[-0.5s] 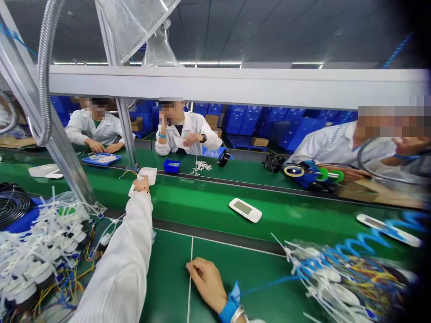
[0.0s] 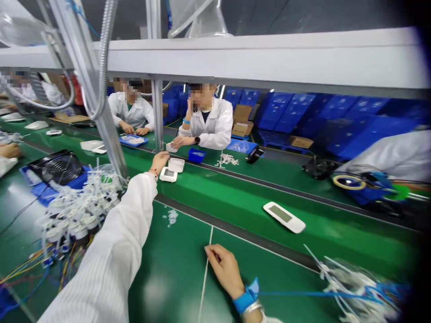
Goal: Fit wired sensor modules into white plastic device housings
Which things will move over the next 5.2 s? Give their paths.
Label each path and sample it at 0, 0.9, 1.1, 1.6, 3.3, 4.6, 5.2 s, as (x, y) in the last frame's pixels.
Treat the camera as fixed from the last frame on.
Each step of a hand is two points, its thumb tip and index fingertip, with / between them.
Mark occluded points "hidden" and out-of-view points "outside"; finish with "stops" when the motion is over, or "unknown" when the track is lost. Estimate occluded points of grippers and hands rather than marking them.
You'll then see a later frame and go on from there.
white plastic housing with wires: (176, 164) (157, 149) stops
wired sensor module with tubes: hidden (132, 214) (43, 275) hidden (225, 289) (227, 276) (224, 297)
left hand: (171, 155)/(170, 154) (133, 204)/(135, 199) (75, 230)/(82, 214) unknown
right hand: (206, 248)/(204, 255) (170, 225)/(170, 229) (169, 225)/(168, 229) (175, 230)/(173, 233) (229, 268)/(232, 272) (227, 268)/(231, 269) (228, 270)/(233, 265)

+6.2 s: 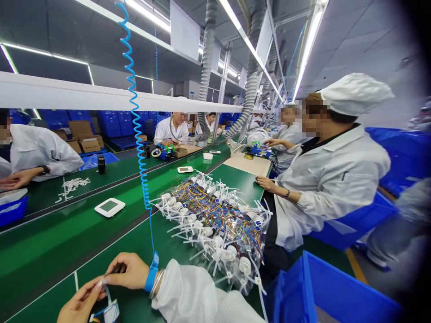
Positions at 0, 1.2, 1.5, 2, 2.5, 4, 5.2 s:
right hand: (98, 288)/(107, 277) (106, 276)/(108, 279) (106, 275)/(108, 275) (109, 262)/(114, 273) (116, 257)/(116, 276) (111, 269)/(113, 284) (111, 275)/(108, 271)

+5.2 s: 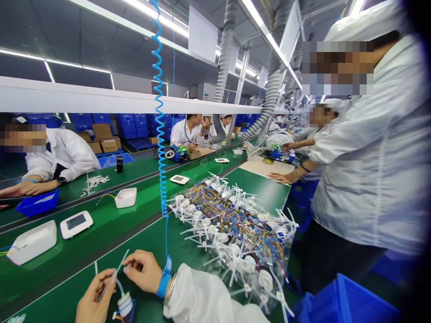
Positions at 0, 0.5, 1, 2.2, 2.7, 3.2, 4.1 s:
right hand: (126, 270)/(123, 266) (129, 265)/(126, 256) (129, 264)/(127, 252) (128, 258)/(126, 257) (128, 258)/(131, 250) (126, 262)/(128, 263) (128, 263)/(122, 264)

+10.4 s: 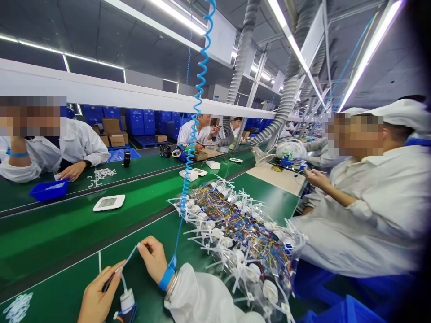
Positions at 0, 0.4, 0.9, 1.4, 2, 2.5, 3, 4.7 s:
right hand: (139, 243)/(139, 253) (138, 246)/(136, 246) (134, 251)/(131, 252) (133, 252)/(132, 252) (127, 263)/(124, 262) (133, 250)/(136, 250) (129, 253)/(137, 252) (132, 254)/(140, 251)

